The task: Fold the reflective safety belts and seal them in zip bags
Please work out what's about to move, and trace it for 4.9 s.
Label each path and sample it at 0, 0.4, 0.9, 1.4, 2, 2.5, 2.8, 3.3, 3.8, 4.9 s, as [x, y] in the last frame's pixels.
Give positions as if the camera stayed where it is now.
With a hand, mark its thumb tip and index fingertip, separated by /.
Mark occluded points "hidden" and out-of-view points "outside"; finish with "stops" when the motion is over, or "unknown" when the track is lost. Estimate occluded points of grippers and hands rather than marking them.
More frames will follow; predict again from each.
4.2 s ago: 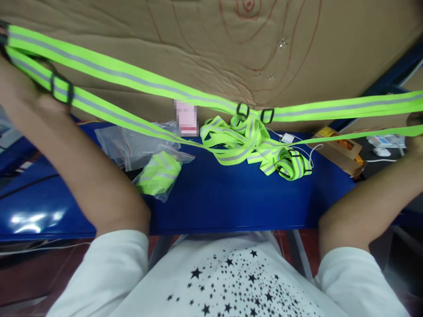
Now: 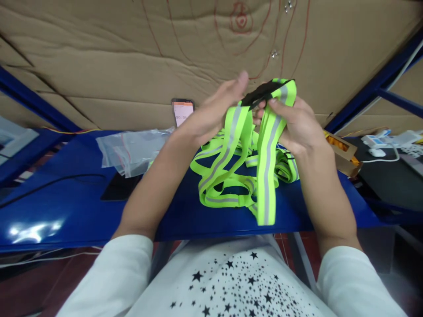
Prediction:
neon green reflective safety belt: [248, 154] [252, 146] [240, 152] [246, 148] [245, 158] [271, 132] [257, 147] [262, 134] [259, 137] [259, 143]
left hand: [248, 81]/[251, 87] [266, 116]/[262, 114] [262, 132]/[264, 112] [263, 149]/[265, 133] [264, 142]/[259, 133] [266, 158]/[270, 147] [270, 147]/[268, 135] [266, 157]/[273, 143] [272, 149]/[273, 138] [268, 153]/[266, 141]
right hand: [264, 97]/[267, 100] [271, 86]/[257, 107] [254, 119]/[259, 82] [263, 96]/[265, 110] [244, 124]/[246, 121] unknown

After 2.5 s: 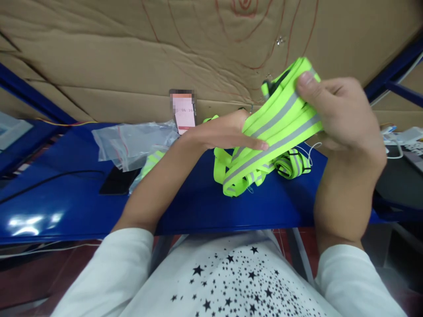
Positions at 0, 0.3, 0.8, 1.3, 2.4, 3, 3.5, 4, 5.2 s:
neon green reflective safety belt: [274, 125] [259, 141] [265, 127] [261, 130] [261, 137] [271, 107] [275, 107] stops
left hand: [269, 153]/[273, 141] [273, 141]/[271, 129] [268, 151]/[276, 138] [275, 143]/[276, 132] [271, 147]/[268, 135] [269, 127]/[269, 115] [259, 124]/[257, 107] unknown

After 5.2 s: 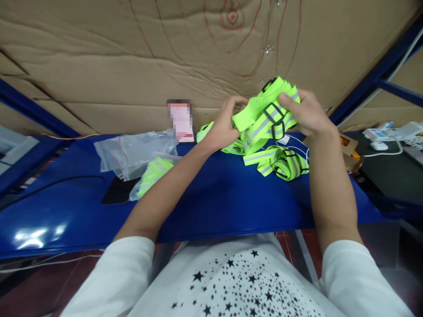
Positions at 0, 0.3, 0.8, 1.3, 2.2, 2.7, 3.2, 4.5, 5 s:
neon green reflective safety belt: [268, 114] [275, 106] [270, 111] [276, 107] [273, 123] [260, 131] [256, 138] [246, 147] [233, 195]
left hand: [256, 131]/[252, 107] [256, 129]/[254, 100] [251, 112]/[248, 99] [244, 109]/[237, 100] [241, 121]/[235, 116] [258, 138]/[261, 111] [265, 161]/[270, 147] [258, 150]/[258, 146] [243, 193]/[251, 193]
right hand: [277, 96]/[273, 100] [285, 88]/[283, 91] [280, 92]/[276, 96] [293, 89]/[292, 93] [282, 100]/[279, 102] [257, 122]/[250, 108] [250, 118]/[255, 117] [237, 134]/[240, 125] [225, 182]/[225, 172]

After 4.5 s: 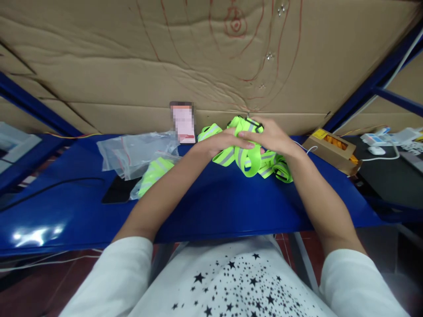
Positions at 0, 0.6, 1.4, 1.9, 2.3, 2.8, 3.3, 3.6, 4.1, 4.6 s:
neon green reflective safety belt: [246, 150] [233, 196] [235, 177] [237, 182] [235, 192] [231, 180] [233, 179] [230, 184] [228, 188] [233, 170]
left hand: [258, 152]/[258, 149] [243, 195]/[251, 194] [237, 192]/[227, 158] [235, 205]/[255, 199] [240, 211]/[253, 205] [224, 178]/[235, 163] [235, 184]/[238, 174] [230, 181]/[231, 179] [218, 170]/[223, 159] [219, 160]/[218, 156]
right hand: [237, 136]/[241, 128] [225, 183]/[225, 174] [233, 166]/[236, 161] unknown

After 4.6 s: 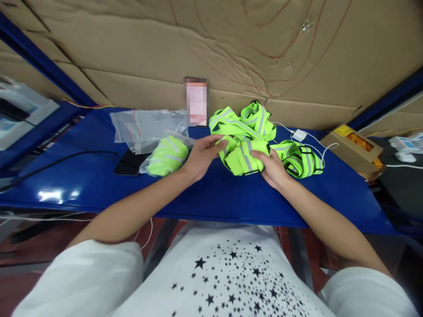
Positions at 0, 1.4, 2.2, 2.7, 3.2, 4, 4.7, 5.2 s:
neon green reflective safety belt: [245, 157] [246, 169] [244, 161] [253, 154] [263, 149] [257, 151] [255, 154] [250, 157]
clear plastic zip bag: hidden hidden [152, 127] [167, 96] [217, 155] [222, 163] [222, 155] [221, 154]
left hand: [232, 143]/[231, 140] [241, 184]/[254, 185] [159, 119]/[132, 113] [165, 115]/[165, 106] [225, 183]/[242, 155] [235, 185]/[235, 147] [243, 176]/[237, 136] [241, 175]/[236, 141]
right hand: [249, 153]/[248, 147] [247, 153]/[241, 158] [243, 154]/[245, 153] [256, 143]/[256, 141] [264, 137]/[267, 137] [262, 138]/[260, 138] [258, 139]/[260, 139] [251, 146]/[254, 146]

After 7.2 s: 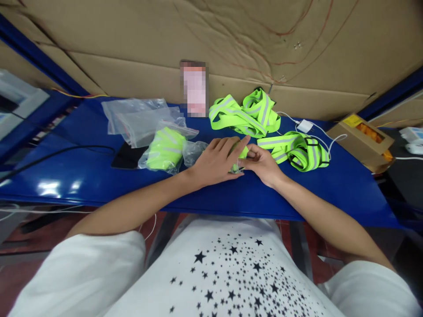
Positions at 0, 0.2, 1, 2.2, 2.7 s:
neon green reflective safety belt: [237, 156] [233, 158] [222, 160] [230, 188] [225, 186]
clear plastic zip bag: [213, 157] [212, 157] [221, 159] [228, 190] [224, 186]
left hand: [242, 171]/[248, 138] [243, 168]/[246, 133] [206, 116]/[191, 98] [241, 162]/[241, 163] unknown
right hand: [236, 163]/[242, 156] [238, 166]/[240, 168] [236, 163]/[241, 168] [244, 154]/[243, 166] [238, 165]/[233, 159]

